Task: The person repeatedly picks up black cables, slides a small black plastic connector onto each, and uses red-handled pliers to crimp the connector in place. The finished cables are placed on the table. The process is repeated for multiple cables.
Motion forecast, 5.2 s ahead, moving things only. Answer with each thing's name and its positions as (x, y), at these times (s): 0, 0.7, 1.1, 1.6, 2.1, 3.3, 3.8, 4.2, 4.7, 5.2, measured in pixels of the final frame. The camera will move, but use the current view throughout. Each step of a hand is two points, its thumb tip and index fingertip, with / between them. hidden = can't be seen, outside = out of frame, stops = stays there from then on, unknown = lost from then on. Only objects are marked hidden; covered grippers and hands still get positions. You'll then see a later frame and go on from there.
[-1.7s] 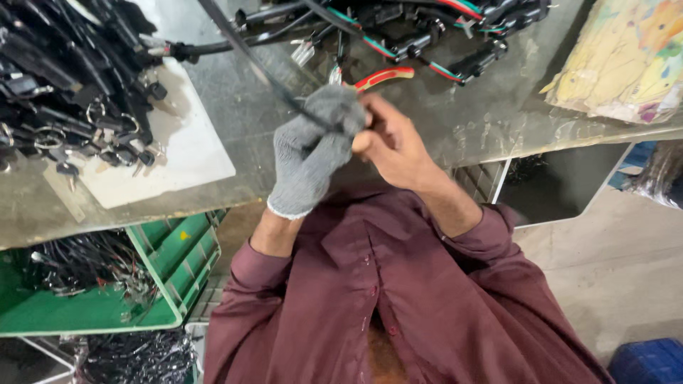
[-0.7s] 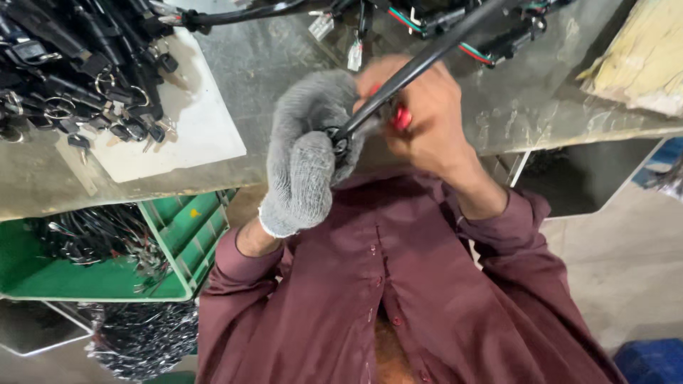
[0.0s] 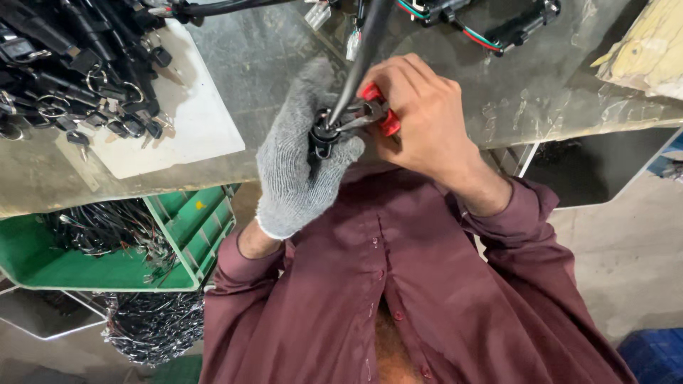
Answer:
red and yellow handled pliers: (375, 110) (372, 118) (385, 123) (364, 95) (402, 48) stops
black cable with key switch: (345, 98) (355, 84) (385, 134) (337, 77) hidden hidden hidden hidden hidden hidden
black cable with key switch: hidden hidden hidden hidden hidden (297, 125) (488, 186) (335, 71) (312, 110) (334, 84)
left hand: (361, 140)/(313, 71) (336, 135)/(319, 82) (361, 182)/(371, 105) (323, 122)/(302, 89) (291, 93)/(259, 57) (321, 135)/(321, 110) (453, 207)/(468, 181) (330, 109)/(357, 83) (349, 116)/(321, 76) (363, 110)/(357, 81)
right hand: (370, 120)/(380, 89) (349, 129)/(379, 98) (355, 128)/(369, 109) (350, 107)/(369, 75) outside (334, 153)/(342, 148) outside/(641, 201) (374, 92)/(374, 80) (368, 120)/(372, 68) (373, 112)/(372, 72)

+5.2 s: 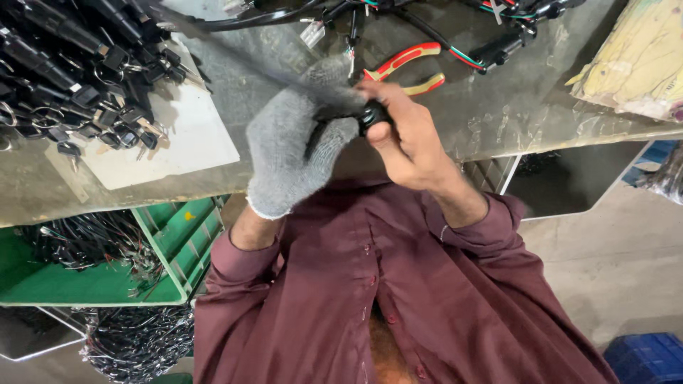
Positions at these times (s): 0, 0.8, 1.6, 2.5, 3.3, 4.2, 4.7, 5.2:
red and yellow handled pliers: (386, 70) (386, 70) (416, 81) (388, 118) (386, 131) (385, 119) (411, 87) (411, 87)
black cable with key switch: (329, 99) (321, 152) (354, 102) (347, 105) (359, 97) (374, 102) hidden hidden
left hand: (356, 123)/(351, 96) (359, 187)/(369, 167) (341, 141)/(347, 122) (354, 146)/(316, 84) (334, 150)/(327, 102) (351, 142)/(331, 85) (156, 80)/(78, 47) (373, 121)/(344, 55)
right hand: (366, 125)/(364, 89) (364, 187)/(344, 175) (380, 111)/(396, 77) (380, 123)/(383, 102) (352, 143)/(380, 120) (365, 118)/(382, 93) unknown

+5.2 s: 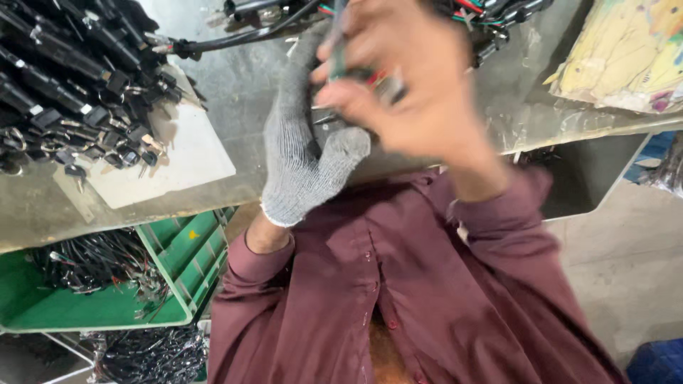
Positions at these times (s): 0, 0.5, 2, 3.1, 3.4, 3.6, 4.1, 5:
black cable with key switch: hidden (343, 124) (313, 110) (312, 117) (310, 126) (308, 123) (323, 100) (316, 136)
left hand: (355, 127)/(323, 67) (377, 170)/(370, 141) (318, 158)/(332, 153) (346, 127)/(330, 103) (342, 127)/(321, 103) (336, 131)/(318, 101) (328, 135)/(305, 93) (340, 161)/(343, 144)

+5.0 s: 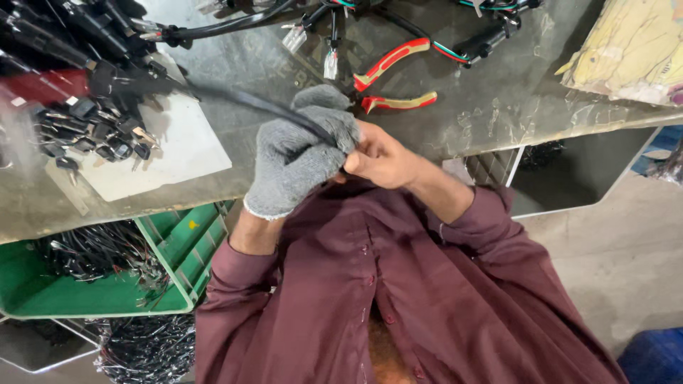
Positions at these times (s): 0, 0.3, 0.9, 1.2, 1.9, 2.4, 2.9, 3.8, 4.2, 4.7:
red and yellow handled pliers: (374, 92) (374, 92) (416, 86) (370, 124) (362, 121) (363, 125) (366, 132) (366, 69) stops
black cable with key switch: (312, 127) (315, 76) (336, 106) (350, 116) (334, 109) (342, 100) (355, 133) hidden hidden hidden
black cable with key switch: hidden hidden hidden hidden hidden hidden hidden hidden (438, 62) (309, 165)
left hand: (337, 154)/(340, 136) (323, 127)/(318, 84) (319, 148)/(332, 122) (327, 164)/(313, 108) (339, 144)/(295, 92) (334, 146)/(303, 96) (344, 168)/(330, 103) (327, 103)/(295, 48) (343, 135)/(347, 106) (286, 136)/(275, 113)
right hand: (354, 158)/(330, 141) (342, 127)/(368, 77) (384, 117)/(381, 93) (368, 117)/(365, 96) (359, 125)/(366, 104) (347, 135)/(368, 110) (344, 131)/(357, 113) unknown

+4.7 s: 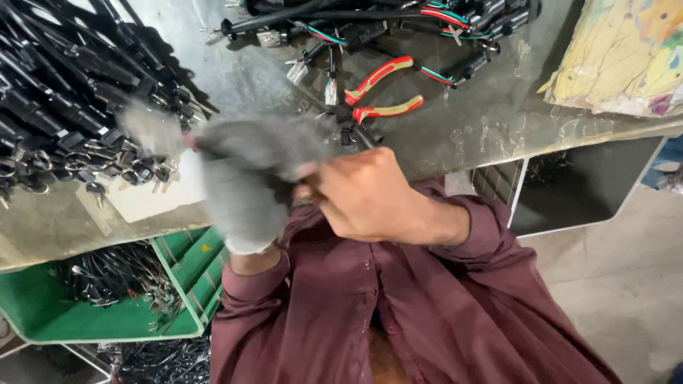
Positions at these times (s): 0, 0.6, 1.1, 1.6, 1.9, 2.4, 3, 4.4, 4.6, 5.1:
red and yellow handled pliers: (362, 102) (362, 102) (362, 102) (362, 102) (362, 102) (362, 102) (362, 102) (357, 135) (370, 141) (359, 138)
black cable with key switch: (309, 183) (441, 207) (293, 122) (302, 147) (310, 157) (322, 116) (331, 115) (348, 141) (346, 149) (337, 133)
left hand: (288, 157)/(278, 137) (412, 227)/(414, 204) (308, 151)/(317, 125) (329, 152)/(315, 132) (344, 150)/(324, 136) (336, 140)/(313, 108) (346, 166)/(351, 126) (321, 177)/(315, 126) (341, 194)/(331, 133) (339, 165)/(300, 122)
right hand: (307, 188)/(314, 173) (626, 204)/(567, 157) (341, 150)/(323, 115) (346, 145)/(338, 109) (356, 157)/(344, 120) (351, 146)/(352, 115) (356, 153)/(340, 147) (341, 134)/(358, 116) (335, 138)/(371, 119) (353, 143)/(363, 117)

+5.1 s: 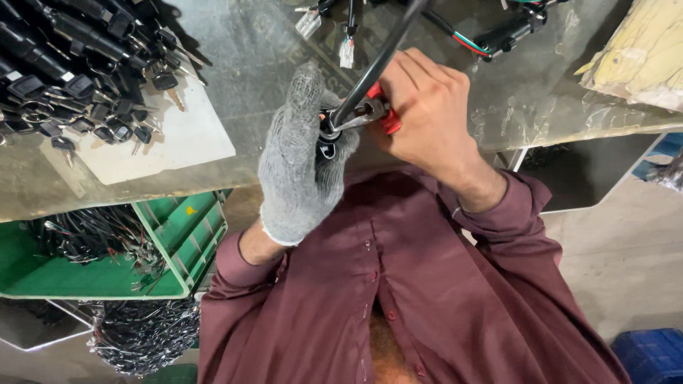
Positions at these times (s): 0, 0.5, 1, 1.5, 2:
red and yellow handled pliers: (377, 109) (374, 113) (367, 122) (388, 72) (388, 72)
black cable with key switch: (352, 100) (355, 86) (360, 122) hidden hidden
left hand: (349, 138)/(311, 83) (342, 131)/(318, 85) (343, 149)/(333, 91) unknown
right hand: (365, 113)/(381, 84) (356, 122)/(381, 97) (346, 129)/(359, 102) unknown

